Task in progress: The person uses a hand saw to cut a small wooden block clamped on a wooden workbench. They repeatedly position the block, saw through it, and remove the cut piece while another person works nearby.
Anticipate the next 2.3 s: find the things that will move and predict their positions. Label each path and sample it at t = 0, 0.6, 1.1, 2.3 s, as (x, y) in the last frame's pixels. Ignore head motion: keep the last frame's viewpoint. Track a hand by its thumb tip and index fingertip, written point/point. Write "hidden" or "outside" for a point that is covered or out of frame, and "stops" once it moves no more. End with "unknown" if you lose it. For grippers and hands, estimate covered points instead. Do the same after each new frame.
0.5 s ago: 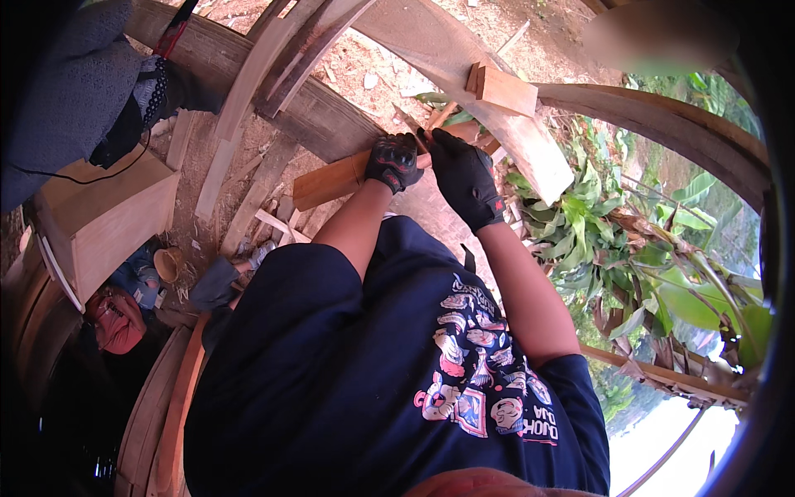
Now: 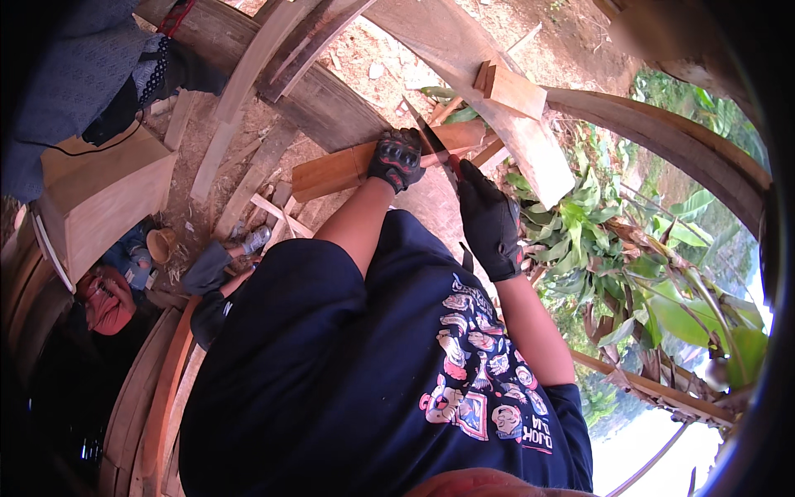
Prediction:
hand saw with red handle: (436, 144) (435, 145) (446, 172) (510, 212)
left hand: (424, 160)/(410, 144) (422, 155)/(415, 142) (421, 158)/(409, 137) (415, 149)/(404, 127)
right hand: (464, 185)/(460, 164) (458, 161)/(457, 144) (473, 219)/(471, 196) (532, 280)/(538, 254)

